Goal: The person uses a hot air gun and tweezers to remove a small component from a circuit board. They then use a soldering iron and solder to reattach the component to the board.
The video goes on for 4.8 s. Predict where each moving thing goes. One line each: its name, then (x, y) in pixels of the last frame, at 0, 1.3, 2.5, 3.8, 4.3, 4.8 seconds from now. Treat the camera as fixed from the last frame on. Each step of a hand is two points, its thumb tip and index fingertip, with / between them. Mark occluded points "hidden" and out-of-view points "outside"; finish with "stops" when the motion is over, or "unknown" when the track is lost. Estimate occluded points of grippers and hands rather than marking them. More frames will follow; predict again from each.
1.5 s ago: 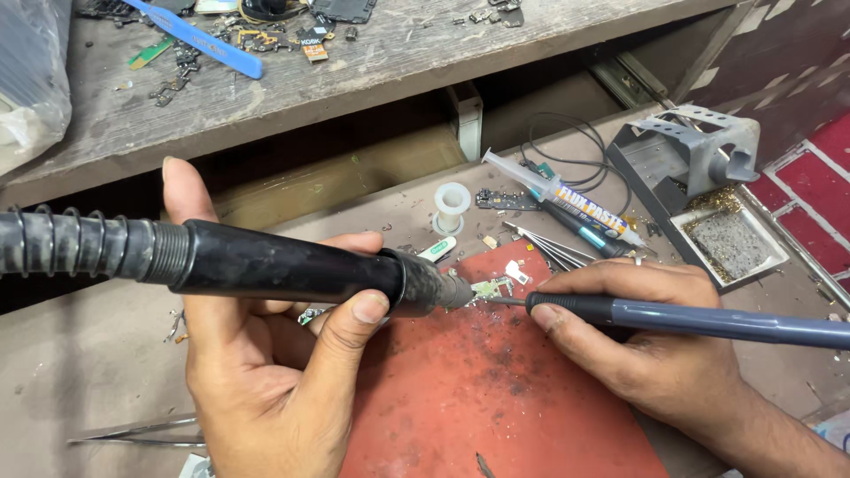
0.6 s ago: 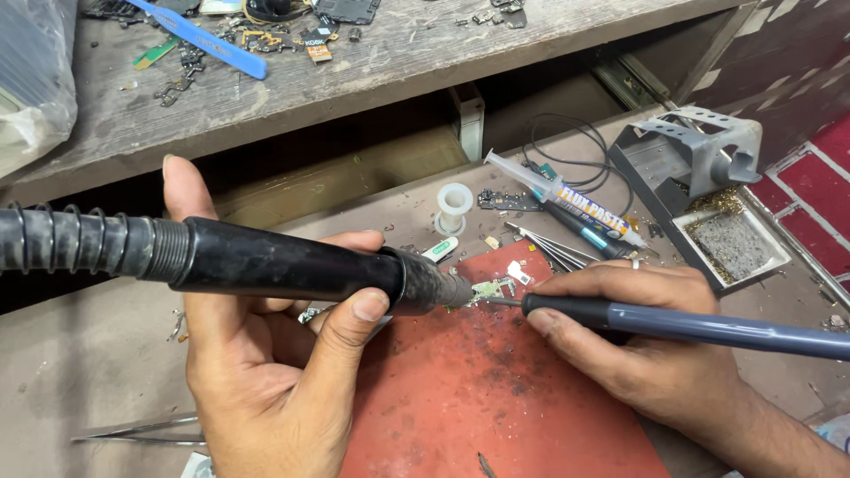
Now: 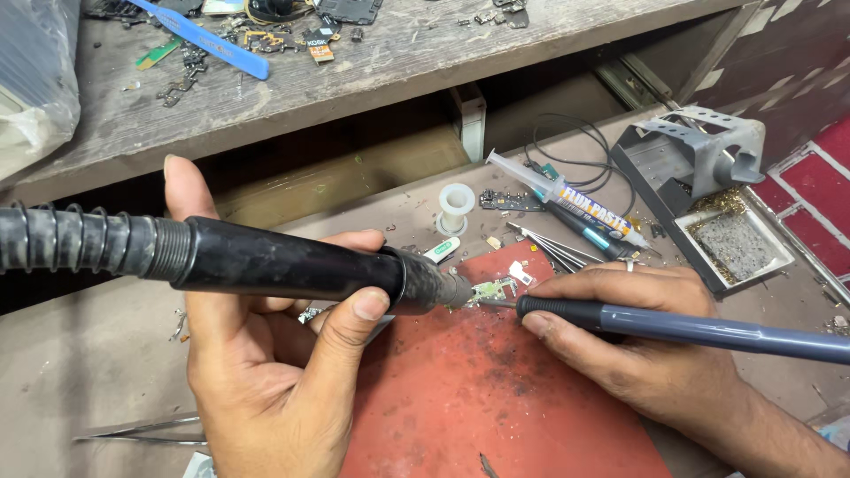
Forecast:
left hand: (380, 283)/(177, 171) (375, 287)/(171, 179) (365, 280)/(156, 170) (365, 280)/(159, 172) (364, 285)/(168, 173) (361, 289)/(165, 180)

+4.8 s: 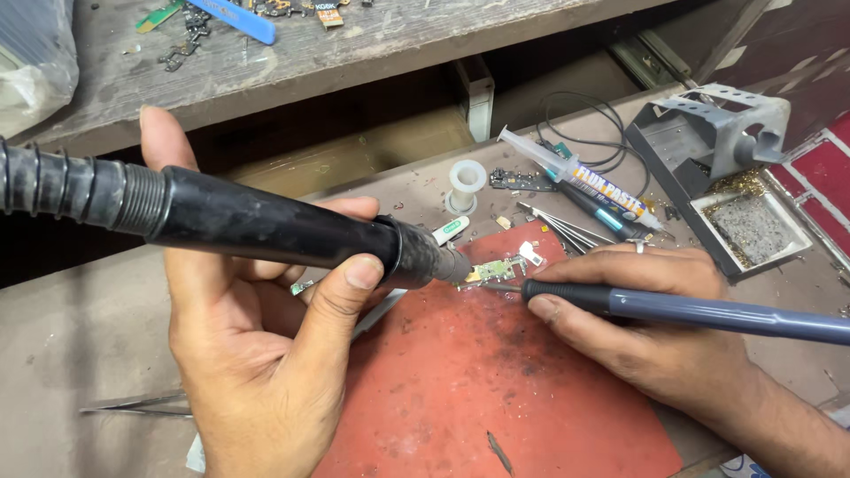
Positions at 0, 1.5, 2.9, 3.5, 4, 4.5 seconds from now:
blue and black soldering iron: (661, 307) (657, 307) (642, 317) (646, 317) (672, 300) (664, 306)
left hand: (364, 259)/(160, 141) (364, 259)/(156, 140) (357, 258)/(141, 143) (366, 253)/(144, 135) (363, 252)/(148, 130) (369, 257)/(159, 132)
right hand: (547, 308)/(543, 276) (541, 307)/(538, 275) (524, 318)/(520, 284) (526, 318)/(522, 285) (551, 298)/(552, 272) (543, 302)/(546, 275)

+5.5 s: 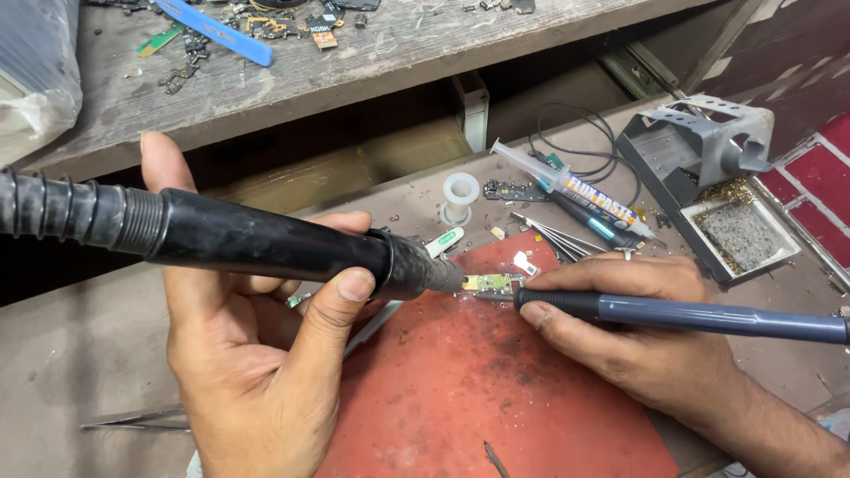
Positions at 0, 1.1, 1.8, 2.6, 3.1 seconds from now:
blue and black soldering iron: (655, 312) (668, 307) (668, 305) (676, 304) (683, 300)
right hand: (537, 315)/(538, 287) (550, 308)/(547, 285) (549, 307)/(547, 284) (558, 301)/(558, 282) (565, 298)/(565, 281)

